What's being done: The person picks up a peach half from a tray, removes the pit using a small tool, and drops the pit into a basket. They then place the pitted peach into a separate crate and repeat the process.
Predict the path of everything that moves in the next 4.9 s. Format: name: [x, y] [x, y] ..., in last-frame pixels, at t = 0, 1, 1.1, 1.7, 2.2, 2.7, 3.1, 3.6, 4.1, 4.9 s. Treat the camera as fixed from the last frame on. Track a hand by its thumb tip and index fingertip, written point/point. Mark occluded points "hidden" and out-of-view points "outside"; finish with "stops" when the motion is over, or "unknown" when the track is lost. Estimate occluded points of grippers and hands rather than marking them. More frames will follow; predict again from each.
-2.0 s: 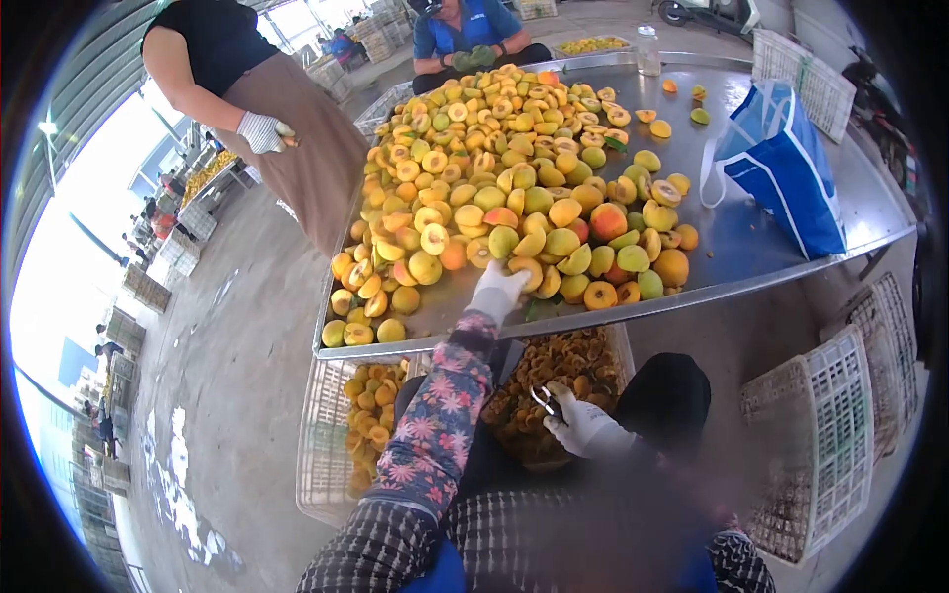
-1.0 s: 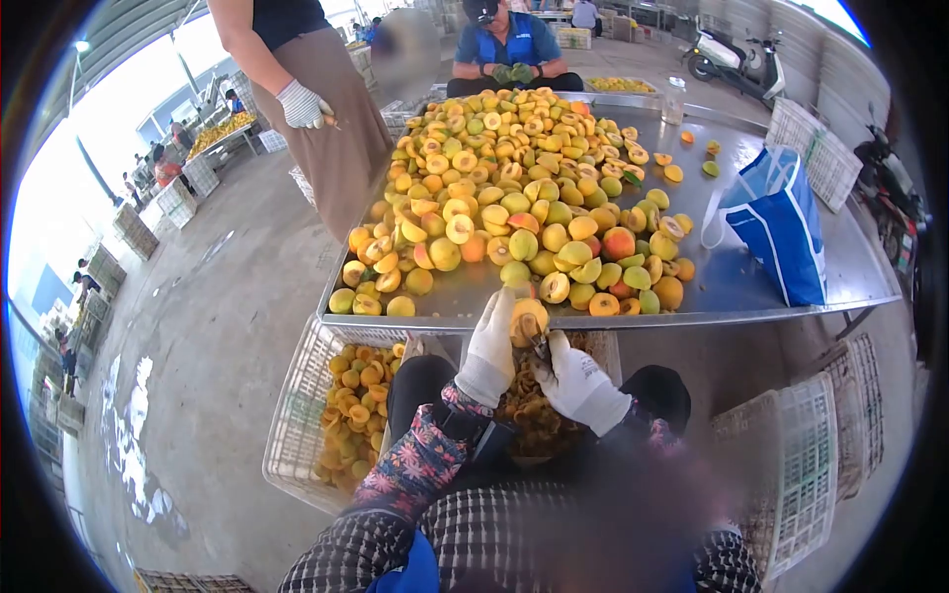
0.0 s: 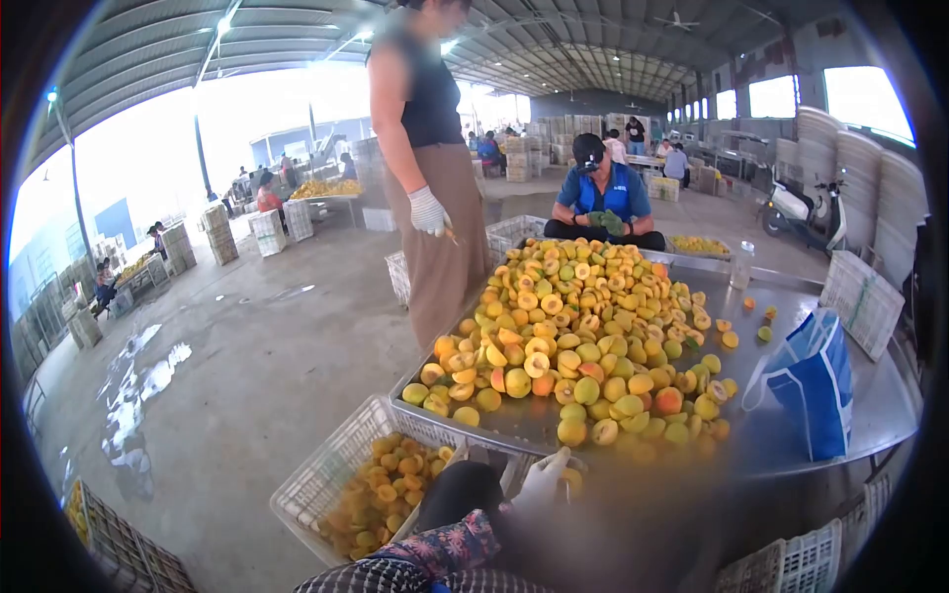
small metal pitting tool: hidden hidden hidden [565, 504] [596, 496] [604, 495] [579, 458] [575, 470] [561, 484] [574, 488]
yellow peach half: [569, 479] [578, 467] [579, 459] [542, 454] hidden hidden hidden hidden hidden hidden
yellow peach half: [572, 431] [572, 431] [572, 431] [572, 431] [572, 431] [568, 411] [566, 439] [563, 450] [561, 465] [576, 471]
left hand: [562, 442]/[576, 456] [580, 441]/[588, 453] [584, 445]/[589, 457] [537, 422]/[548, 433] [504, 414]/[496, 398] [571, 394]/[578, 394] [548, 407]/[576, 418] [540, 415]/[573, 427] [563, 423]/[577, 453] [581, 434]/[587, 454]
right hand: [564, 500]/[560, 512] [586, 490]/[576, 506] [584, 493]/[574, 506] [568, 520]/[564, 515] [592, 513]/[592, 502] [598, 508]/[596, 508] [576, 471]/[585, 456] [567, 485]/[574, 477] [555, 494]/[556, 487] [582, 489]/[568, 502]

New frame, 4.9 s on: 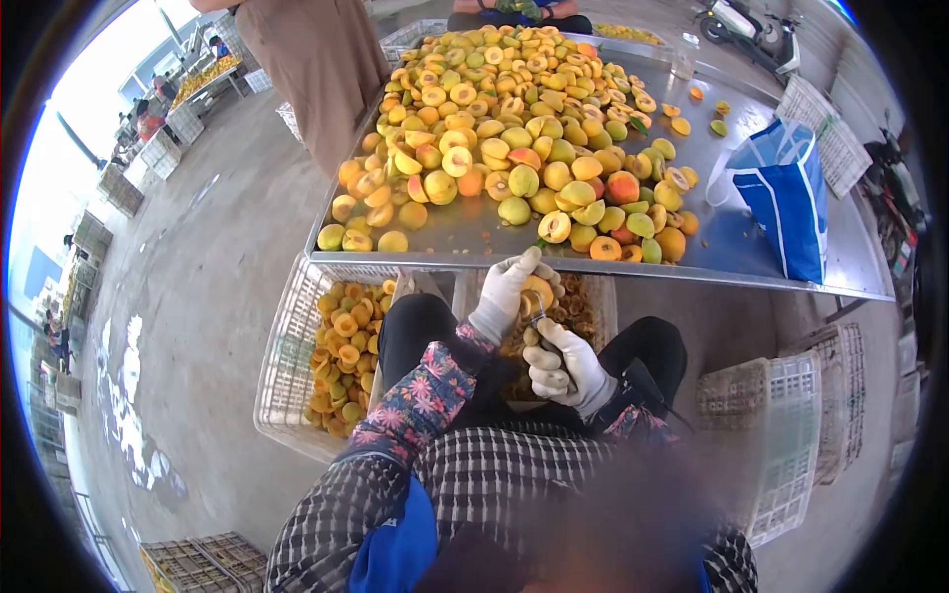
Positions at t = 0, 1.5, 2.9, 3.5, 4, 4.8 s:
small metal pitting tool: [538, 320] [554, 323] [530, 238] [533, 250] [527, 265] [518, 261]
yellow peach half: hidden [414, 180] [514, 218] [515, 225] [509, 232] [506, 234]
left hand: [532, 249]/[545, 273] [426, 196]/[413, 170] [489, 174]/[523, 178] [475, 190]/[515, 199] [479, 183]/[521, 217] [484, 186]/[518, 222]
right hand: [547, 320]/[535, 340] [554, 341]/[567, 337] [530, 258]/[539, 234] [528, 269]/[528, 263] [525, 281]/[526, 261] [517, 272]/[510, 290]

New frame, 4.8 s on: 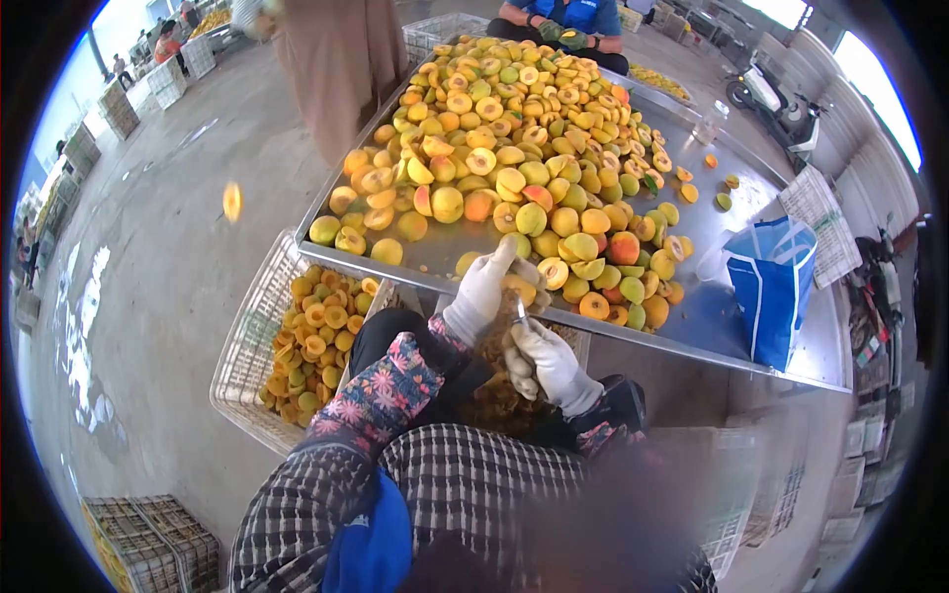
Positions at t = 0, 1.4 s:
small metal pitting tool: [522, 316] [526, 383]
left hand: [508, 236]/[531, 279] [432, 230]/[414, 200]
right hand: [518, 327]/[508, 341] [526, 401]/[530, 376]

